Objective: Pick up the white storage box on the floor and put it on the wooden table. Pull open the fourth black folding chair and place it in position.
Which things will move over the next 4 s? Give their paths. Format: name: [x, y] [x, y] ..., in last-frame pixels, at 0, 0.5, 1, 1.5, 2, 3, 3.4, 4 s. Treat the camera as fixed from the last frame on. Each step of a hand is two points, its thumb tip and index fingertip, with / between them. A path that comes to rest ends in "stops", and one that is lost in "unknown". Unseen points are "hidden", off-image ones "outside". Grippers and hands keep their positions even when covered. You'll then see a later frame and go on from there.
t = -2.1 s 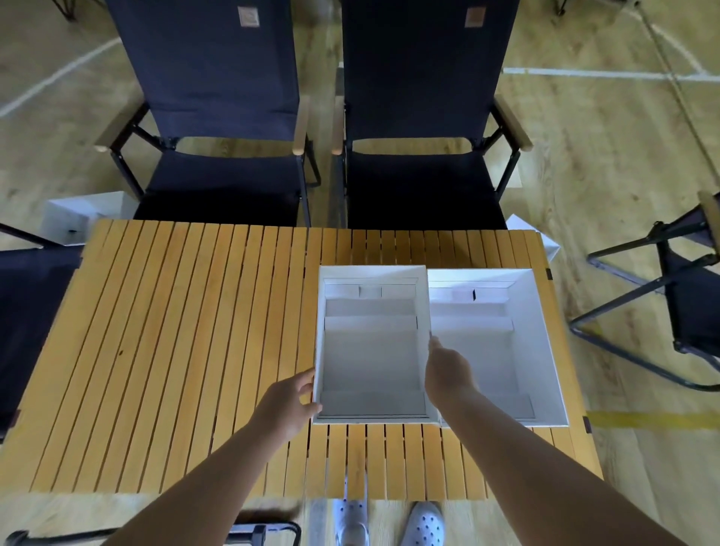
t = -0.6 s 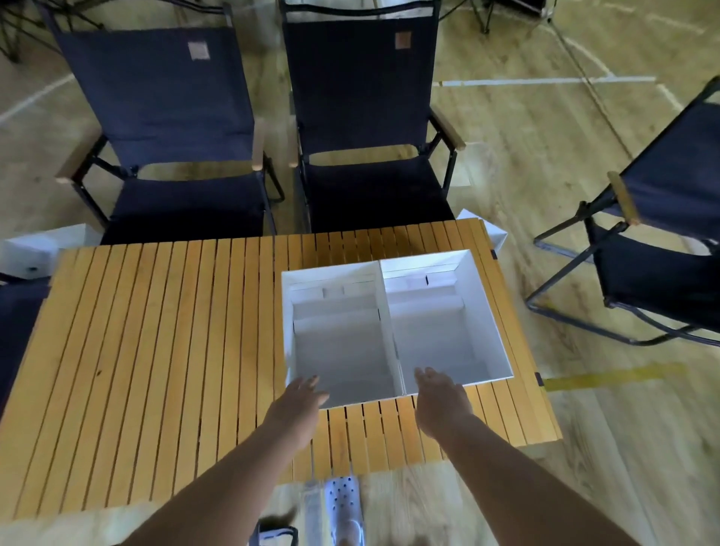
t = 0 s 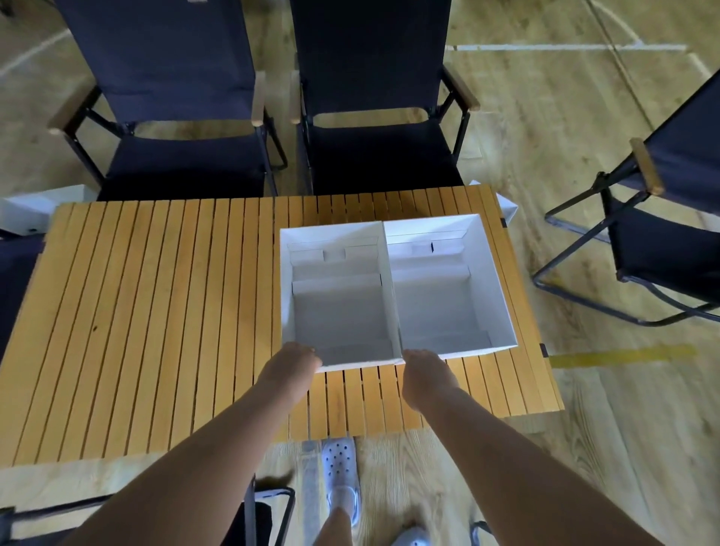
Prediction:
white storage box: [339, 296] [334, 294] [335, 295] [334, 297] [334, 300] [334, 312] stops
left hand: [300, 373]/[307, 376] [289, 369]/[300, 373] [295, 368]/[303, 373] [297, 366]/[321, 355] [297, 371]/[315, 368] outside/[313, 505] outside outside
right hand: [415, 379]/[407, 350] [406, 376]/[398, 349] [409, 365]/[401, 349] [402, 345]/[397, 329] [400, 351]/[394, 331] outside/[525, 498] outside outside

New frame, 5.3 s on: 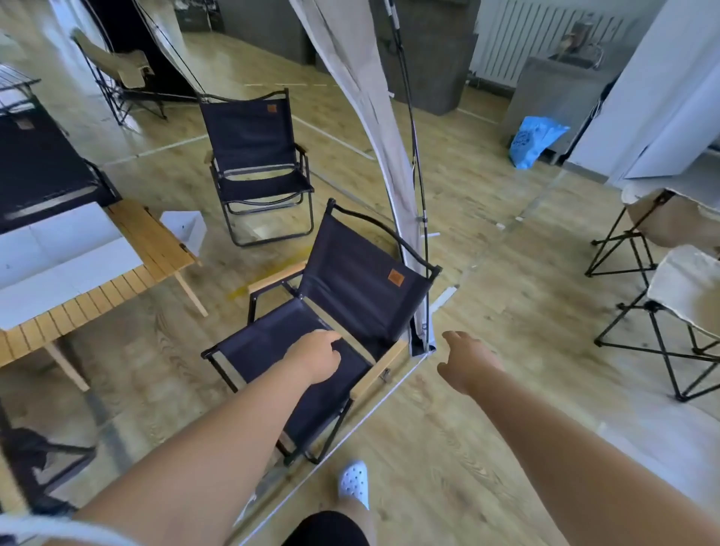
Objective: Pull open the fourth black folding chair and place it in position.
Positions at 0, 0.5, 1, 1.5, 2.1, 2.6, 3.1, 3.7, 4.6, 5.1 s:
black folding chair: [326, 332] [326, 332] [326, 332] [326, 332] [331, 323] [321, 336] [317, 343] [315, 350] [280, 371] [264, 381]
left hand: [335, 347]/[339, 330] [344, 280]/[342, 270] [350, 255]/[343, 250] [392, 251]/[376, 254] [394, 249]/[380, 257] [423, 229]/[401, 253] [433, 267]/[403, 262] [428, 276]/[405, 274] [384, 341]/[360, 329] [341, 380]/[327, 365]
right hand: [446, 362]/[444, 331] [446, 260]/[431, 252] [426, 215]/[408, 214] [402, 190]/[381, 195] [373, 188]/[353, 193] [360, 197]/[344, 202] [358, 206]/[350, 213] [360, 213]/[352, 221] [357, 237]/[348, 245] [362, 262]/[348, 270]

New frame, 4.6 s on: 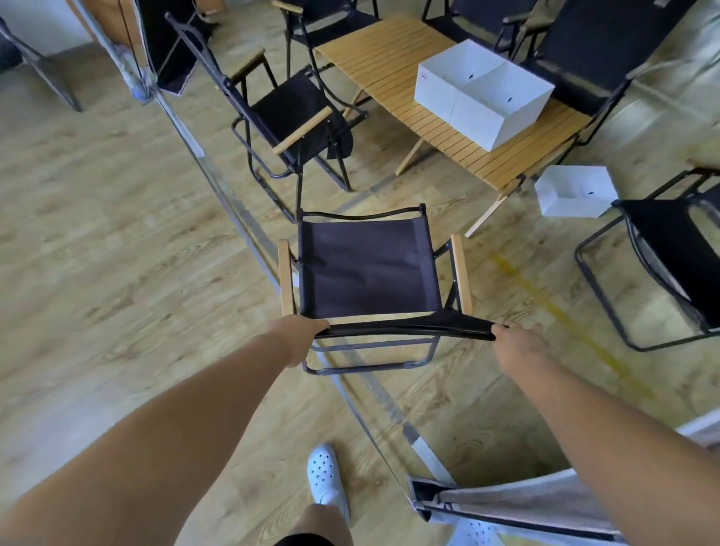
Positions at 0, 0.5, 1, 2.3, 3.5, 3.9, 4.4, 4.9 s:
black folding chair: [374, 289] [354, 270] [348, 244] [338, 165] [328, 158] [325, 153] [321, 147] [320, 143]
left hand: [292, 340]/[326, 320] [251, 279]/[285, 275] [239, 228]/[269, 232] [256, 101]/[274, 115] [281, 105]/[259, 129] [281, 135]/[287, 139] [279, 136]/[284, 140] [286, 137]/[294, 141]
right hand: [511, 344]/[500, 333] [456, 347]/[447, 330] [426, 303]/[424, 290] [348, 208]/[363, 203] [317, 176]/[338, 200] [295, 158]/[316, 159] [301, 155]/[311, 166] [308, 158]/[312, 165]

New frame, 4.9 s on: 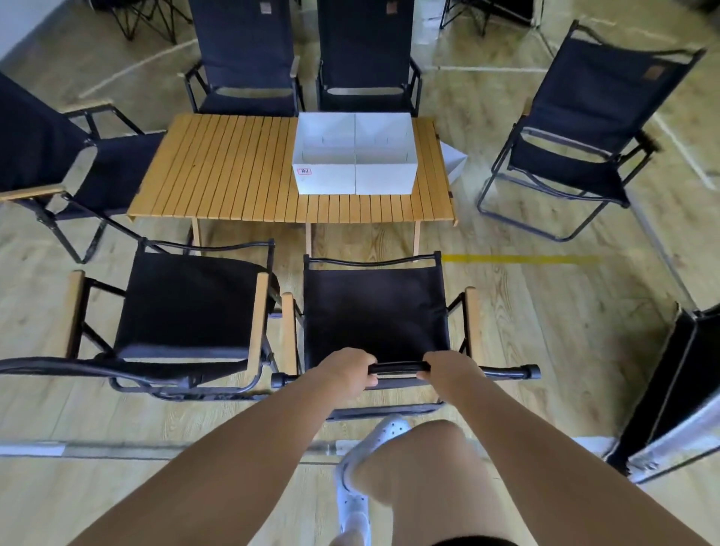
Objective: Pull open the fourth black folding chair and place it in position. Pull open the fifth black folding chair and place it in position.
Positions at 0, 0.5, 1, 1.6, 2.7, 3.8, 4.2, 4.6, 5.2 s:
black folding chair: [379, 335] [377, 328] [358, 307] [361, 296] [372, 304] [316, 289] stops
left hand: [376, 375]/[370, 365] [367, 365]/[367, 351] [350, 338]/[353, 326] [341, 323]/[348, 314] [366, 326]/[364, 308] [609, 380]/[599, 358] [675, 350]/[664, 337] outside outside
right hand: [418, 370]/[430, 372] [426, 367]/[428, 367] [417, 334]/[407, 324] [409, 323]/[408, 318] [438, 335]/[434, 326] outside/[718, 395] outside outside outside

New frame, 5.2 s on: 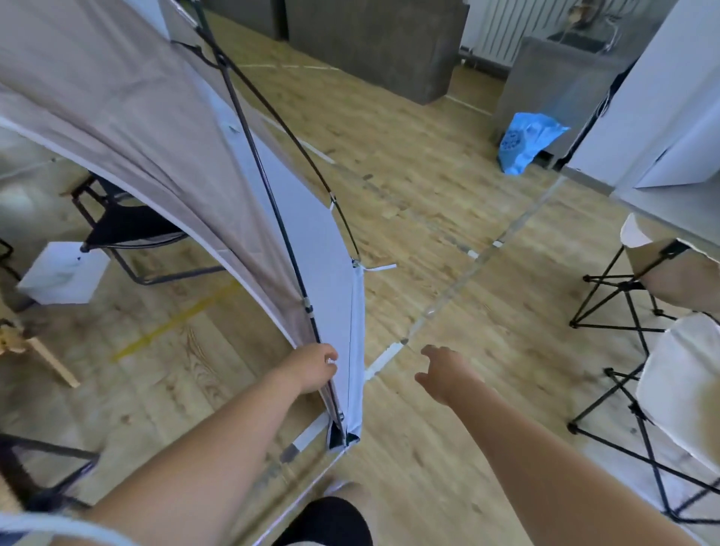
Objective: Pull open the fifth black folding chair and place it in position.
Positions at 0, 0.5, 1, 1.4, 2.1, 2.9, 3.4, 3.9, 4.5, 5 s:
black folding chair: [135, 225] [135, 225] [135, 225] [135, 225] [135, 225] [135, 225] [135, 225] [135, 225] [152, 190] [157, 192]
left hand: [334, 364]/[336, 355] [388, 239]/[386, 239] [405, 177]/[402, 184] [394, 154]/[394, 160] [320, 82]/[316, 88] [271, 63]/[267, 70] [217, 74]/[215, 82] [155, 78]/[157, 87] [150, 105]/[148, 113] [139, 93]/[143, 105]
right hand: [417, 370]/[421, 345] [454, 236]/[454, 224] [464, 171]/[460, 163] [444, 132]/[438, 128] [358, 61]/[351, 59] [283, 38]/[274, 40] [225, 45]/[213, 47] [155, 49]/[139, 50] [99, 80]/[92, 86] [98, 95]/[92, 106]

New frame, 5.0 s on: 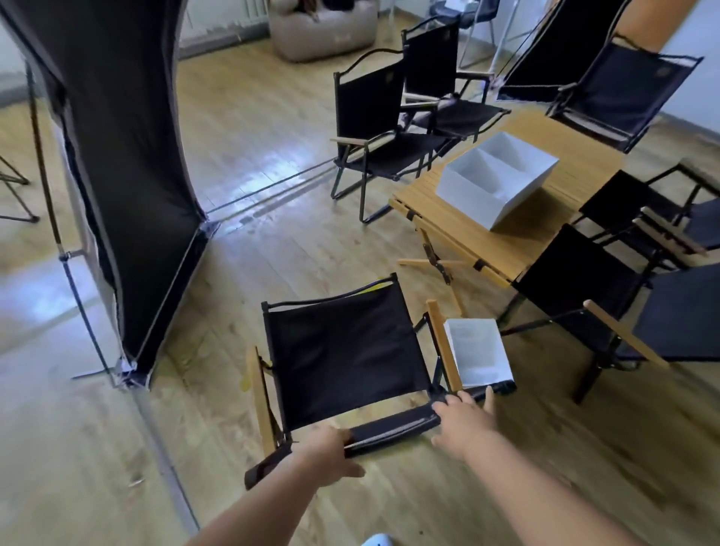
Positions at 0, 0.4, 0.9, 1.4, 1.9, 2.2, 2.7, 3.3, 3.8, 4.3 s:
black folding chair: [354, 377] [353, 374] [349, 363] [376, 324] [370, 309] [370, 310] [371, 312] [371, 311] [357, 303] [357, 303]
left hand: [361, 476]/[355, 450] [309, 453]/[334, 435] [292, 417]/[315, 400] [307, 292]/[327, 300] [296, 240]/[309, 250] [287, 237]/[299, 249] [295, 253]/[298, 256] [337, 254]/[315, 259] [385, 270]/[364, 277] [484, 330]/[480, 329]
right hand: [434, 426]/[433, 396] [472, 407]/[455, 398] [464, 407]/[447, 399] [441, 358]/[428, 349] [382, 314]/[377, 302] [369, 311]/[362, 301] [365, 317]/[362, 308] [373, 297]/[382, 314] [440, 309]/[447, 322] [552, 345]/[553, 353]

